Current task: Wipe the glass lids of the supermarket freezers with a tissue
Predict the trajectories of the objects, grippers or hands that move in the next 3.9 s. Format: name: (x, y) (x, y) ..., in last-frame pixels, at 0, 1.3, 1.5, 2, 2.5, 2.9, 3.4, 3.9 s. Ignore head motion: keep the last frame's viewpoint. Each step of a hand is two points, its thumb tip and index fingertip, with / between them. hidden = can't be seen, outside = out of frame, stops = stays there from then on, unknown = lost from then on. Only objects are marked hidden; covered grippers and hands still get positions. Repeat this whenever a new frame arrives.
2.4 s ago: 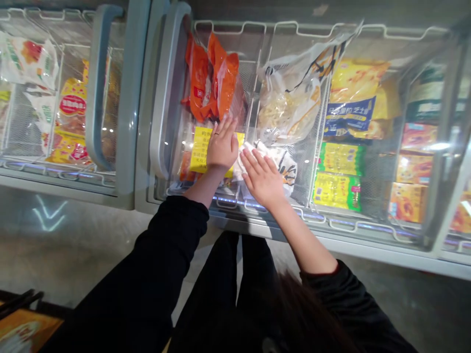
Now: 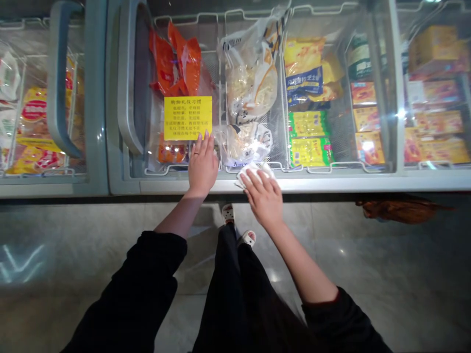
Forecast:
white tissue: (255, 177) (289, 179) (255, 177) (265, 162) (263, 164) (258, 151) (253, 145) (262, 135)
left hand: (213, 155)/(216, 133) (228, 159)/(233, 138) stops
right hand: (248, 190)/(242, 175) (274, 187)/(272, 172) (252, 187)/(246, 174) (261, 171)/(254, 157) (258, 172)/(249, 158) (254, 160)/(247, 145) (250, 155)/(243, 140) (256, 145)/(249, 129)

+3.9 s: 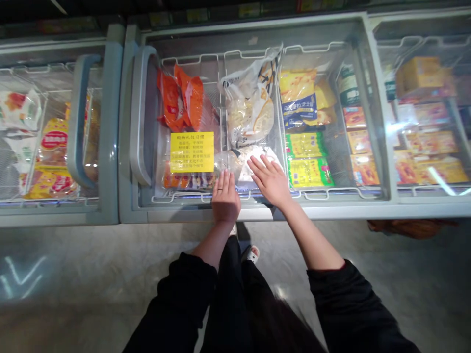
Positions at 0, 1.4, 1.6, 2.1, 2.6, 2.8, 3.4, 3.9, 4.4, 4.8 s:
white tissue: (261, 166) (261, 154) (272, 154) (277, 147) (275, 140) (260, 126) (261, 128) (255, 115) (258, 104) (265, 95)
left hand: (232, 189)/(234, 170) (240, 149)/(243, 133) (239, 148)/(243, 132) (238, 149)/(243, 132) (237, 149)/(243, 131) (237, 149)/(242, 134) (233, 145)/(238, 129) (233, 110)/(238, 93) stops
right hand: (256, 175)/(249, 160) (256, 163)/(248, 149) (263, 162)/(257, 148) (269, 155)/(262, 142) (266, 149)/(260, 134) (254, 137)/(248, 124) (257, 138)/(249, 127) (250, 128)/(243, 116) (250, 118)/(244, 105) (258, 106)/(254, 93)

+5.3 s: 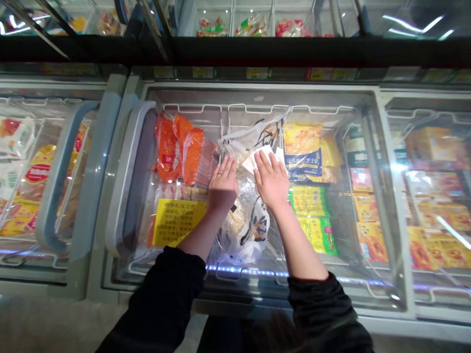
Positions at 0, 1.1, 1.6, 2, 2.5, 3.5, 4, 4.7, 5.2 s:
white tissue: (263, 161) (258, 143) (264, 134) (273, 143) (271, 130) (264, 120) (263, 114) (254, 95) (251, 92)
left hand: (231, 176)/(237, 160) (231, 176)/(236, 160) (227, 162)/(234, 143) (235, 135)/(236, 120) (234, 135)/(238, 120) (235, 134)/(237, 121) (235, 136)/(238, 120) (234, 136)/(238, 117) (232, 135)/(237, 122)
right hand: (254, 171)/(252, 155) (251, 153)/(250, 138) (255, 145)/(254, 130) (265, 151)/(265, 136) (264, 138)/(262, 125) (258, 127)/(256, 115) (258, 120)/(256, 109) (248, 102)/(247, 94) (246, 100)/(245, 91)

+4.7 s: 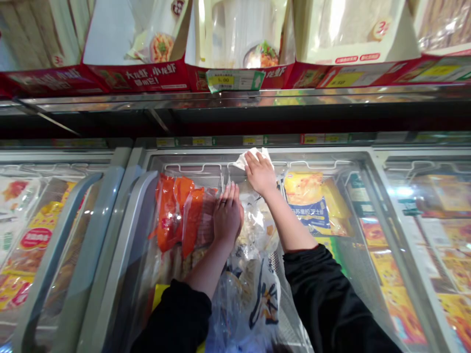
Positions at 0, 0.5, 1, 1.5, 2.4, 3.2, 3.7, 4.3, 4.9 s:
white tissue: (252, 160) (249, 157) (243, 158) (257, 161) (276, 157) (271, 163) (273, 159) (284, 164) (284, 196)
left hand: (235, 203)/(239, 185) (234, 203)/(237, 188) (233, 204)/(237, 188) (236, 203)/(239, 187) (234, 202)/(237, 185) (253, 174)/(252, 160) stops
right hand: (247, 168)/(246, 157) (245, 165)/(243, 154) (238, 166)/(235, 155) (250, 171)/(248, 159) (268, 166)/(265, 153) (270, 171)/(262, 160) (272, 167)/(265, 156) (278, 174)/(272, 161) (279, 207)/(272, 190)

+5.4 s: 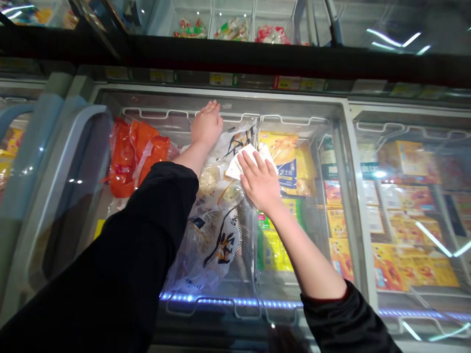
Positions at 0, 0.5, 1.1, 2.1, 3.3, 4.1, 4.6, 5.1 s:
white tissue: (249, 163) (248, 166) (245, 183) (241, 202) (252, 223) (241, 268) (236, 287) (242, 287)
left hand: (216, 117)/(222, 105) (218, 161)/(220, 142) (217, 178)/(220, 159) (218, 224)/(216, 200) (215, 239)/(217, 212) (215, 279)/(219, 245) (213, 284)/(219, 249) (213, 295)/(219, 258)
right hand: (244, 171)/(239, 153) (239, 177)/(236, 158) (239, 197)/(230, 177) (234, 217)/(231, 194) (247, 239)/(244, 213) (234, 290)/(232, 257) (229, 310)/(226, 275) (235, 308)/(235, 273)

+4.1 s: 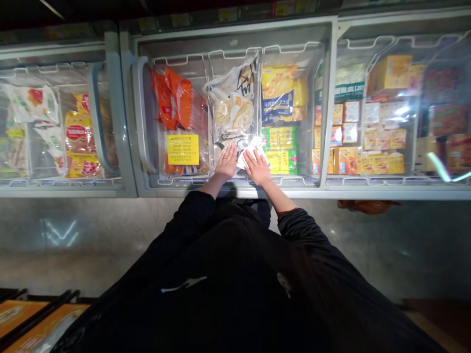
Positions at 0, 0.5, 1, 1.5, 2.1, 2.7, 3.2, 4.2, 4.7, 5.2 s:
white tissue: (250, 157) (248, 167) (251, 167) (248, 170) (249, 165) (242, 171) (235, 161) (242, 173) (253, 182) (247, 188)
left hand: (236, 164)/(236, 148) (235, 165)/(237, 150) (235, 171)/(237, 155) (234, 173)/(237, 158) (233, 174)/(237, 158) (229, 179)/(234, 165) (223, 182)/(230, 170) (222, 186)/(231, 177) (228, 190)/(235, 177) (225, 197)/(229, 181)
right hand: (247, 167)/(245, 154) (245, 176)/(242, 163) (248, 176)/(247, 162) (244, 176)/(242, 164) (246, 172)/(243, 160) (240, 180)/(234, 170) (232, 168)/(227, 157) (238, 181)/(235, 169) (246, 189)/(243, 176) (241, 194)/(237, 183)

